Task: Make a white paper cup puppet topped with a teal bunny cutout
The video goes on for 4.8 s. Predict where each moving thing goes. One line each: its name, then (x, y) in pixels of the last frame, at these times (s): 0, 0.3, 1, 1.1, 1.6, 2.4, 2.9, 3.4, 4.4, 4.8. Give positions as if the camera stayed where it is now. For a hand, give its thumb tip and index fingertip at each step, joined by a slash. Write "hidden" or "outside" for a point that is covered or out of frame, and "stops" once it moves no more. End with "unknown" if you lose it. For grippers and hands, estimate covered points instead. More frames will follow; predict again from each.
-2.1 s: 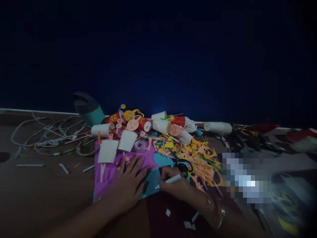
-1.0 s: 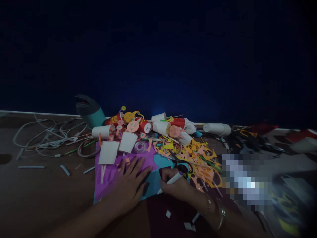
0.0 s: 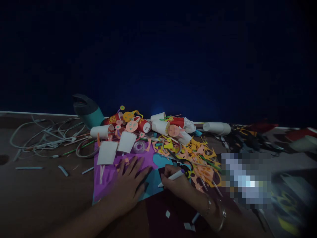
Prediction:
white marker pen: (171, 178) (172, 177) (184, 169) (190, 161) (192, 143) (192, 157) (194, 154) (193, 154) (189, 164) (191, 167)
right hand: (162, 176)/(168, 179) (163, 174)/(168, 177) (174, 161)/(179, 168) (179, 154)/(183, 161) (195, 139)/(195, 145) (189, 153)/(184, 153) (191, 147)/(186, 153) (189, 146)/(185, 154) (185, 160)/(180, 161) (183, 160)/(173, 161)

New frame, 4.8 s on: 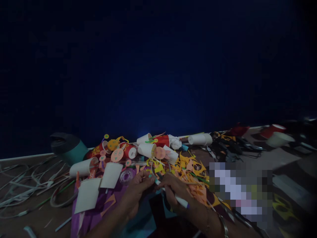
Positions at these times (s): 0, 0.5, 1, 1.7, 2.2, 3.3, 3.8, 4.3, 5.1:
white marker pen: (173, 195) (181, 180) (174, 186) (163, 194) stops
black-handled scissors: (171, 202) (171, 202) (171, 201) (178, 205) (158, 207) (157, 203) (155, 202) (173, 207) outside
large teal paper sheet: (141, 219) (141, 219) outside outside outside outside outside outside outside
left hand: (156, 177)/(152, 179) (146, 204)/(150, 201) outside outside outside outside/(146, 237) outside outside/(140, 236) outside
right hand: (167, 187)/(157, 190) (178, 190)/(169, 173) (175, 197)/(170, 189) (188, 214)/(177, 207) (167, 209)/(163, 208) (165, 206)/(162, 205) (161, 208)/(157, 207) (177, 216)/(171, 213) outside

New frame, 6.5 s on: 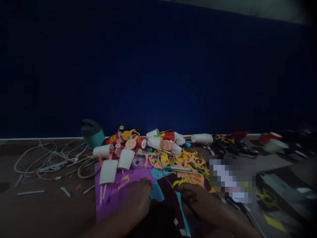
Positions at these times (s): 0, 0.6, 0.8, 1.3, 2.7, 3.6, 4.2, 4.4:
black-handled scissors: (185, 202) (172, 154) (168, 146) (168, 139) (160, 147) stops
small teal paper piece: (157, 192) (154, 150) (159, 148) (159, 142) (151, 131) stops
left hand: (147, 201)/(153, 192) (157, 150)/(154, 148) (163, 145)/(162, 143) (161, 140)/(161, 141) (155, 139)/(151, 141) (155, 138)/(152, 142) (155, 137)/(152, 139) (155, 137)/(152, 137)
right hand: (184, 206)/(174, 194) (167, 152)/(168, 147) (164, 145)/(165, 142) (162, 142)/(165, 139) (151, 157)/(153, 150) (154, 152)/(155, 150) stops

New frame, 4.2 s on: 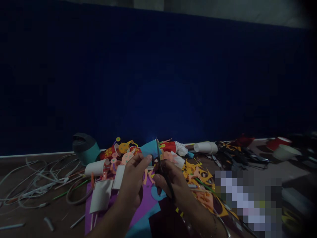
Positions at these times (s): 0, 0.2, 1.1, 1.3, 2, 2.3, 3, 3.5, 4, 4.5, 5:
small teal paper piece: (150, 149) (149, 150) (149, 151) (149, 151) (150, 153) (150, 155) (150, 158) (150, 158) (149, 162) (147, 152) (148, 152)
left hand: (152, 156)/(149, 157) (152, 155)/(149, 155) (151, 155)/(148, 159) (150, 155)/(148, 157) (154, 156)/(156, 151) (153, 159)/(157, 153) (154, 164)/(156, 155) (154, 165)/(157, 157) (152, 169)/(156, 164) (150, 156)/(150, 152) (152, 159)/(150, 155)
right hand: (153, 176)/(155, 172) (153, 176)/(154, 172) (153, 176)/(156, 174) (153, 176)/(156, 174) (152, 178)/(156, 175) (152, 181)/(156, 177) (152, 183)/(157, 179) (153, 183)/(158, 178) (154, 188)/(159, 179) (157, 179)/(161, 176) (155, 179)/(160, 175)

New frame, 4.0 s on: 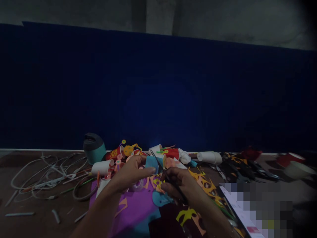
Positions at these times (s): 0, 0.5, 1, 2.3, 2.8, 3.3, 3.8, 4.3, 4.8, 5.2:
small teal paper piece: (154, 163) (152, 154) (153, 155) (156, 157) (156, 156) (156, 157) (157, 158) (157, 157) (157, 158) (158, 160)
left hand: (156, 170)/(160, 166) (155, 158)/(155, 155) (157, 161)/(155, 158) (153, 159)/(150, 161) (154, 158)/(149, 163) (153, 159)/(148, 164) (154, 160)/(149, 165) (154, 159)/(149, 164) (154, 160)/(150, 165) (155, 162)/(152, 165)
right hand: (158, 188)/(162, 182) (160, 180)/(164, 178) (159, 180)/(163, 177) (160, 184)/(165, 186) (159, 185)/(164, 184) (159, 184)/(164, 185) stops

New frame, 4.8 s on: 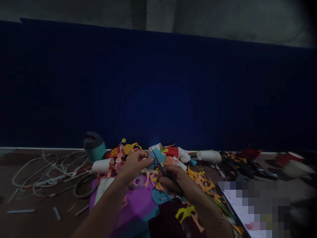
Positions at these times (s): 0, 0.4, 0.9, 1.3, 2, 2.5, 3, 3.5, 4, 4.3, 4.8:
black-handled scissors: (162, 171) (162, 171) (162, 171) (162, 170) (162, 171) (162, 172) (162, 173) (162, 173) (174, 162) (181, 156) (176, 169)
small teal paper piece: (157, 157) (158, 158) (159, 159) (159, 160) (159, 162) (159, 164) (159, 166) (160, 167) (157, 156) (166, 159) (164, 174)
left hand: (154, 159)/(150, 163) (155, 160)/(151, 164) (155, 162)/(152, 164) (156, 163)/(151, 165) (155, 164)/(151, 166) (156, 164)/(151, 166) (156, 167)/(151, 169) (156, 168)/(151, 169) (155, 159)/(150, 162) (163, 165)/(159, 168) (148, 194)/(150, 197)
right hand: (157, 181)/(161, 180) (157, 180)/(161, 181) (157, 183)/(162, 181) (158, 184)/(163, 182) (158, 182)/(161, 182) (160, 182)/(163, 184) (158, 182)/(163, 184) (159, 183)/(164, 185) (168, 173)/(169, 167) (171, 162)/(174, 156) (168, 177)/(168, 165)

